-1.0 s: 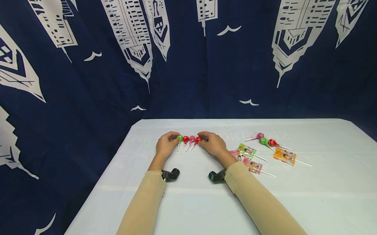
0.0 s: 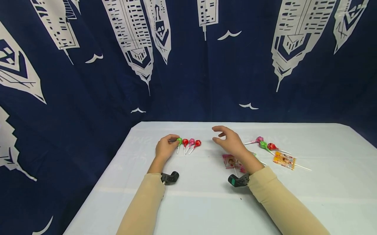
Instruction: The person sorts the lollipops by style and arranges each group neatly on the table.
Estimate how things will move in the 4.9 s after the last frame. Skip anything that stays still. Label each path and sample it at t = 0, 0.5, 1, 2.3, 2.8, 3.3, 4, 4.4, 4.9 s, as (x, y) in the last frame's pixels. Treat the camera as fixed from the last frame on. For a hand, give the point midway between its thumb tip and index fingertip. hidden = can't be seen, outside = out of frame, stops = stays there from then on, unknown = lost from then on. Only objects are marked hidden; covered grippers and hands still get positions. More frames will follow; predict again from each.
pink round lollipop: (259, 140) (259, 140) hidden (259, 140) (258, 140) (259, 140) (259, 131) (251, 127) (240, 128)
right hand: (217, 133) (234, 129) (249, 127) (265, 136) (264, 138) (265, 136) (264, 128) (256, 123) (243, 123)

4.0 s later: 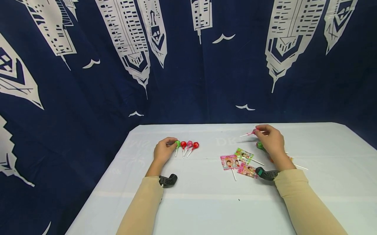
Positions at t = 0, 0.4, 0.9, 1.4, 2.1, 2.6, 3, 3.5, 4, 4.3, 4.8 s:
pink round lollipop: (255, 132) (248, 128) (236, 129) (224, 136) (213, 148) (207, 147) (203, 148) stops
right hand: (260, 128) (252, 124) (240, 124) (226, 133) (216, 146) (210, 145) (206, 145) (205, 144) (206, 143) (207, 143) (212, 142)

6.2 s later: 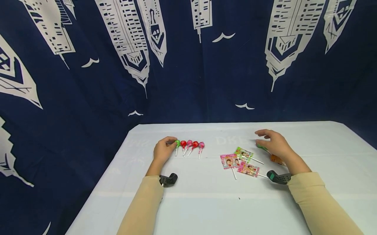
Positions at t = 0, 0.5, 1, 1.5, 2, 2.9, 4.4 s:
green round lollipop: (259, 145) (259, 145) (260, 143) (260, 143) (259, 141) (258, 136) (240, 139)
right hand: (260, 137) (261, 142) (261, 143) (261, 143) (260, 142) (259, 135) (243, 138)

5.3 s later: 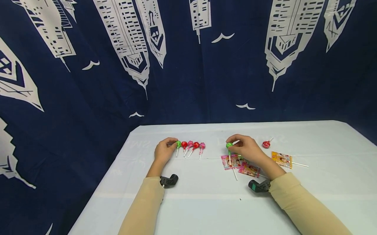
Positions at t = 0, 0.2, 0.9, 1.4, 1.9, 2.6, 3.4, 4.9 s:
green round lollipop: (229, 146) (226, 145) (214, 146) (210, 146) stops
right hand: (231, 145) (228, 145) (217, 145) (213, 145) (211, 145) (210, 145) (212, 141) (252, 134)

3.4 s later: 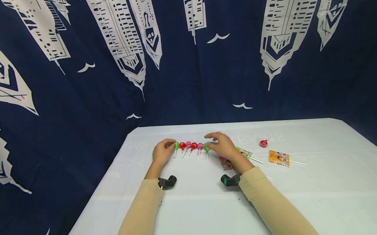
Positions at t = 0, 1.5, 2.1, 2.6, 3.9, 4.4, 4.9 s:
red round lollipop: (263, 144) (263, 144) (263, 144) (263, 143) (261, 141) (260, 137) (256, 134)
right hand: (209, 141) (249, 133) (263, 139) (264, 143) (263, 142) (261, 137) (258, 134)

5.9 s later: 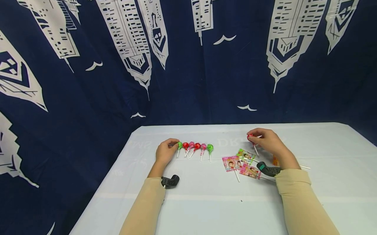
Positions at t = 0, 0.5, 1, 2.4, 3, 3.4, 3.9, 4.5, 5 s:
red round lollipop: (250, 137) (245, 138) (240, 138) (223, 146) (219, 148) stops
right hand: (251, 137) (247, 136) (243, 137) (226, 145) (221, 147) (219, 147) (219, 146) (220, 144) (221, 140)

